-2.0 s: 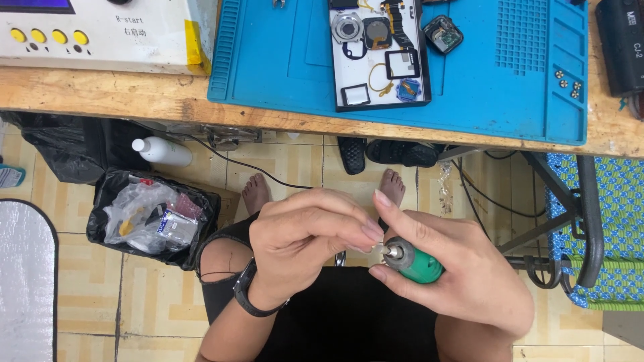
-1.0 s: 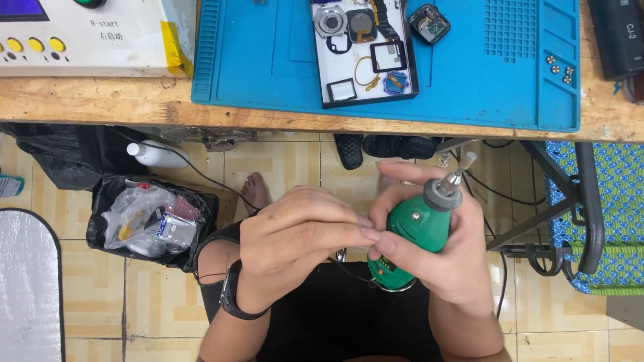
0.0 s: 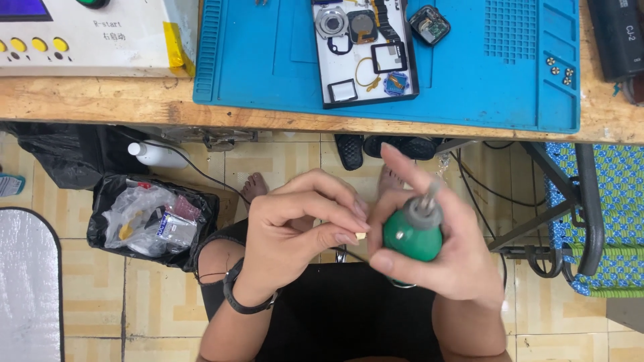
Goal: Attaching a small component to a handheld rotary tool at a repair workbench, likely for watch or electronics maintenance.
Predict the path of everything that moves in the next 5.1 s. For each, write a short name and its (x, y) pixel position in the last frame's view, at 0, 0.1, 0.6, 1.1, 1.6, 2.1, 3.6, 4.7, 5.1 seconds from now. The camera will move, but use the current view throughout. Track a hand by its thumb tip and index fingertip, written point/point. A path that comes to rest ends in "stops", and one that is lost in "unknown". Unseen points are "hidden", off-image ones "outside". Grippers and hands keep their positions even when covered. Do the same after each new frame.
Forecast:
green rotary tool: (414, 232) (408, 253) (391, 257) (392, 254) (398, 256) (396, 254) (396, 253) (400, 253) (402, 250)
small cream-colored component: (360, 235) (349, 243) (342, 237) (348, 232) (351, 230) (352, 234) (351, 233) (356, 231) (357, 230)
left hand: (357, 237)/(361, 228) (341, 241)/(350, 235) (336, 235)/(343, 227) (342, 231)/(349, 222) (346, 230)/(349, 224) (348, 234)/(350, 230) (352, 237)/(346, 229) (357, 234)/(351, 226) (358, 233)/(353, 224)
right hand: (371, 255)/(385, 148) (367, 278)/(362, 189) (352, 278)/(347, 197) (352, 272)/(350, 190) (355, 275)/(356, 189) (352, 273)/(355, 188) (353, 272)/(354, 187) (356, 272)/(357, 188) (360, 266)/(361, 185)

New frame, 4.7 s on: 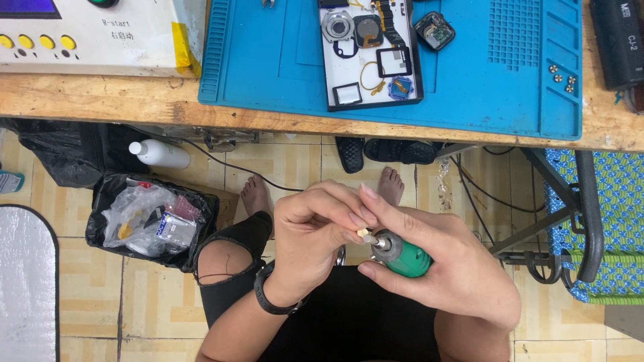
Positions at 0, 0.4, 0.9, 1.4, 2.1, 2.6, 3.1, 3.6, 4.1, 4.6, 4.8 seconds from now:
left hand: (363, 235)/(357, 227) (364, 235)/(360, 225) (362, 233)/(359, 226) (353, 234)/(352, 230) (355, 238)/(357, 234) (349, 244)/(356, 237) (350, 241)/(356, 238) (352, 242)/(358, 238) stops
right hand: (360, 274)/(363, 190) (364, 268)/(367, 187) (361, 268)/(367, 186) (363, 270)/(371, 192) (362, 266)/(370, 191) (363, 272)/(372, 194) (361, 270)/(372, 192) (361, 268)/(371, 192) (361, 268)/(373, 191) (362, 268)/(374, 192) (366, 264)/(380, 186)

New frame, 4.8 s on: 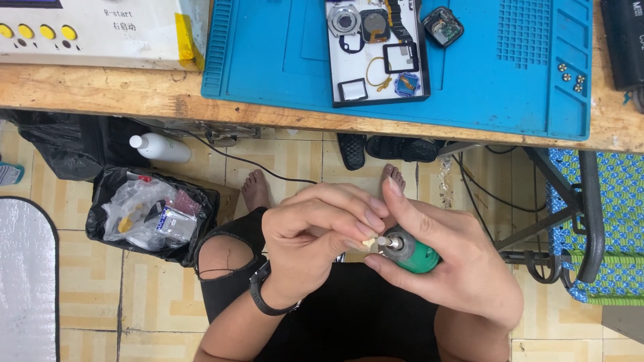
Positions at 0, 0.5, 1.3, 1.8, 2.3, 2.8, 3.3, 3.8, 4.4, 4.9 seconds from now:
green rotary tool: (414, 251) (413, 252) (411, 256) (414, 256) (438, 230) (442, 215) (428, 220) (428, 222) (434, 219) (401, 267)
small cream-colored component: (368, 242) (370, 241) (356, 237) (366, 242) (386, 239) (393, 227) (389, 223) (387, 229) (373, 220) (358, 246)
left hand: (363, 241)/(366, 233) (366, 242)/(367, 231) (351, 242)/(352, 231) (355, 252)/(344, 238) (376, 238)/(376, 230) (384, 226)/(388, 219) (379, 226)/(386, 211) (378, 235)/(379, 222) (373, 225)/(371, 217) (363, 247)/(364, 240)
right hand: (370, 262)/(387, 184) (367, 264)/(388, 184) (368, 269)/(382, 190) (368, 272)/(378, 190) (393, 243)/(422, 150) (397, 224)/(417, 147) (394, 219)/(388, 163) (392, 224)/(386, 169) (393, 217)/(398, 162) (358, 276)/(365, 200)

